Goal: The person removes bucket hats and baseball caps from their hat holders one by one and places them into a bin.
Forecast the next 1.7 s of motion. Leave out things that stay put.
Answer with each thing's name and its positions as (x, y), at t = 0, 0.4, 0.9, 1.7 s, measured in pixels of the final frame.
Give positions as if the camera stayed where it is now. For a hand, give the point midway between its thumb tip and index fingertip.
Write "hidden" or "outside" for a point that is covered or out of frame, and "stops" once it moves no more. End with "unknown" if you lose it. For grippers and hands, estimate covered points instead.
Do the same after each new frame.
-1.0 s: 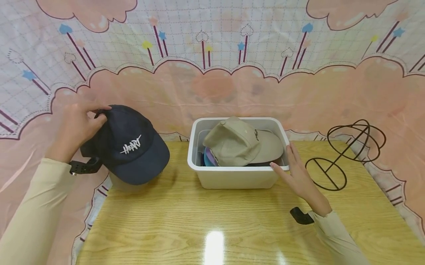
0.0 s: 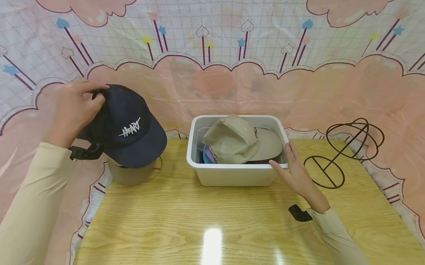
navy baseball cap with white lettering: (124, 127) (124, 120) (122, 113) (143, 106)
left hand: (98, 89) (95, 83) (90, 74) (113, 62)

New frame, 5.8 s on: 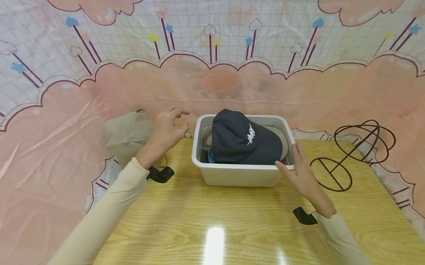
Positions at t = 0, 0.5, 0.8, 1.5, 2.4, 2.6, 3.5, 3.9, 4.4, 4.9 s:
beige SPORT baseball cap: (128, 138) (128, 138) (128, 138) (128, 138) (128, 138) (137, 142) (135, 150) (136, 148) (132, 140) (128, 141)
left hand: (184, 119) (166, 122) (153, 124) (129, 131) (128, 139) (127, 139) (116, 138) (115, 131) (108, 121) (107, 113)

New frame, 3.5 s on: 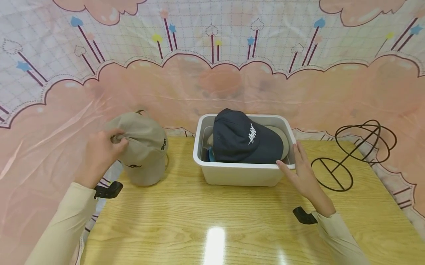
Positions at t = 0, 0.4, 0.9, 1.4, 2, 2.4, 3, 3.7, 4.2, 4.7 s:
beige SPORT baseball cap: (140, 147) (141, 145) (138, 137) (134, 138) (136, 140) (143, 131) (150, 118) (183, 108) (207, 106) (237, 124)
left hand: (120, 137) (118, 130) (112, 120) (110, 112) (110, 103) (116, 91) (141, 80) (165, 73) (194, 73) (231, 91)

